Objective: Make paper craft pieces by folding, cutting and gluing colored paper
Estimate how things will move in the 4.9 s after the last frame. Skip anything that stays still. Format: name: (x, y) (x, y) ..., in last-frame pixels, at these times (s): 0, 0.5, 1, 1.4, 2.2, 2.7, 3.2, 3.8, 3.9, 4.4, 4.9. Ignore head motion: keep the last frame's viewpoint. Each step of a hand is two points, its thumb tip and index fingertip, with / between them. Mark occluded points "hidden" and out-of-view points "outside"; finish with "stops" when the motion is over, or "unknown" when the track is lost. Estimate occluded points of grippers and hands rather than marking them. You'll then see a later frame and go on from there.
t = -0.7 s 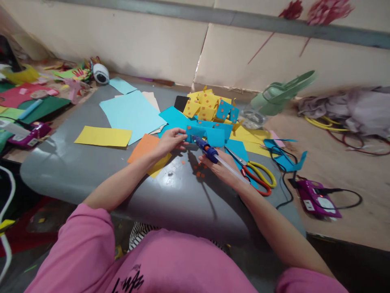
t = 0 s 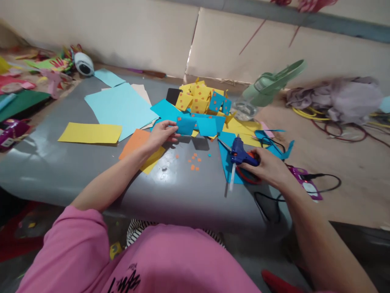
small orange paper dot: (177, 157) (177, 157) (176, 156) (186, 139) (186, 126) (186, 124) (187, 125) (176, 148) (176, 150) (185, 125) (185, 124)
right hand: (235, 160)/(246, 158) (206, 156)/(205, 158) (178, 156)/(177, 156) (185, 139)/(185, 143) (186, 127)/(187, 128) (186, 126)/(186, 123) (187, 126)/(187, 127) (180, 144)/(179, 144) (177, 148)/(176, 148) (186, 124)/(185, 127) (185, 124)/(185, 126)

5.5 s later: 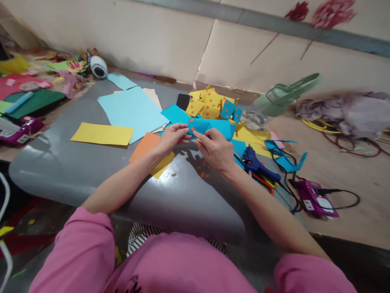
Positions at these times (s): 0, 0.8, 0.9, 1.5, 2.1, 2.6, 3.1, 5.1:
left hand: (188, 129)/(190, 128) (191, 129)/(190, 132) (192, 129)/(190, 133) (192, 129)/(193, 133) (198, 132)/(195, 137) (196, 131)/(195, 137) (195, 132)/(196, 138) (192, 135)/(191, 132)
right hand: (195, 138)/(193, 133) (191, 145)/(192, 131) (190, 145)/(193, 130) (197, 133)/(197, 133) (199, 136)/(198, 137) (198, 136)/(197, 138) (199, 135)/(199, 137) (263, 177)/(262, 174)

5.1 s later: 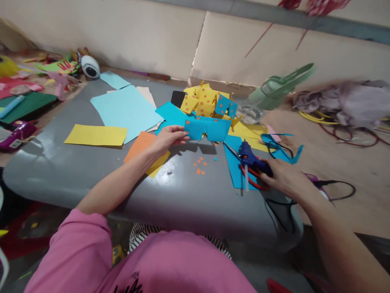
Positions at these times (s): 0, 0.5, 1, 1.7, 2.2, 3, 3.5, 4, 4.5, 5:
blue hot glue gun: (251, 158) (250, 146) (219, 138) (212, 142) (211, 142) (255, 160) (257, 163) stops
left hand: (187, 133)/(186, 130) (187, 133)/(186, 131) (188, 132)/(186, 130) (189, 132)/(188, 131) (189, 133)/(187, 131) (188, 133)/(187, 130) (194, 132)/(188, 131) (195, 133)/(189, 133) (195, 133)/(190, 133) (189, 132)/(185, 130)
right hand: (260, 172)/(258, 169) (237, 157)/(240, 158) (210, 149)/(208, 153) (204, 152)/(207, 158) (204, 152)/(206, 159) (251, 168)/(264, 169) (192, 137)/(193, 138) (194, 134)/(195, 137) (196, 134)/(196, 134) (195, 142)/(190, 135)

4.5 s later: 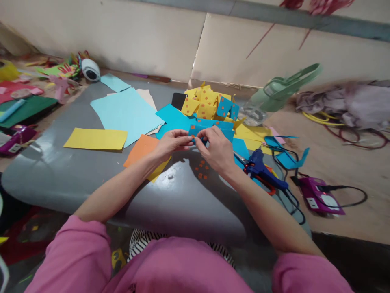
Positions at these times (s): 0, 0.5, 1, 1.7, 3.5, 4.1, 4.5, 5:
blue hot glue gun: (261, 168) (261, 168) (261, 168) (261, 168) (227, 164) (214, 156) stops
left hand: (196, 136)/(191, 136) (190, 135)/(186, 133) (193, 135)/(189, 134) (194, 136)/(189, 135) (186, 134)/(185, 131) (188, 133)/(187, 130) stops
right hand: (197, 137)/(197, 137) (196, 145)/(191, 138) (197, 144)/(192, 140) (197, 146)/(190, 136) (212, 165)/(214, 165) (207, 159)/(209, 162) stops

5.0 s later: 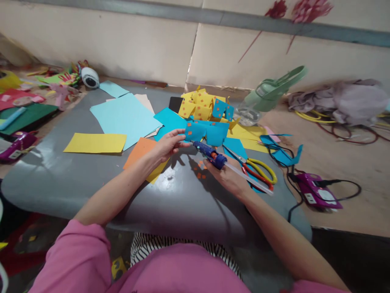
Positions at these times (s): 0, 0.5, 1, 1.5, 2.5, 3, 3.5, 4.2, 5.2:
blue hot glue gun: (212, 155) (212, 155) (211, 156) (214, 156) (211, 157) (260, 166) (262, 168) (264, 172) (264, 172)
right hand: (204, 159)/(207, 162) (204, 158)/(208, 163) (204, 159)/(208, 165) (205, 158)/(210, 166) (203, 159)/(210, 167) (251, 170)/(260, 170) (230, 166)/(229, 167) (203, 154)/(203, 156) (194, 139)/(192, 141)

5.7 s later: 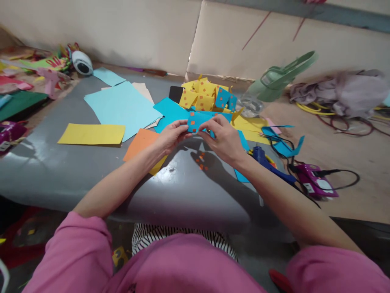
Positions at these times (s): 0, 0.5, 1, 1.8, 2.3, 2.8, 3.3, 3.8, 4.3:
folded blue paper piece with orange dots: (207, 121) (210, 121) (211, 123) (206, 122) (210, 121) (210, 124) (211, 127) (206, 128) (194, 117)
small orange paper dot: (193, 123) (193, 124) (194, 125) (188, 125) (193, 122) (193, 125) (194, 129) (191, 124) (180, 112)
left hand: (189, 125)/(190, 121) (191, 126)/(190, 122) (191, 128)/(191, 124) (189, 123)/(186, 120) (191, 123)/(189, 117) (191, 127)/(188, 118) (192, 131)/(189, 122) (188, 125)/(187, 120) (177, 113)/(174, 107)
right hand: (198, 130)/(196, 130) (198, 140)/(195, 133) (195, 143)/(193, 135) (220, 152)/(216, 149) (190, 143)/(192, 127) (190, 149)/(193, 130) (200, 150)/(195, 133) (208, 163)/(205, 152) (212, 166)/(205, 157)

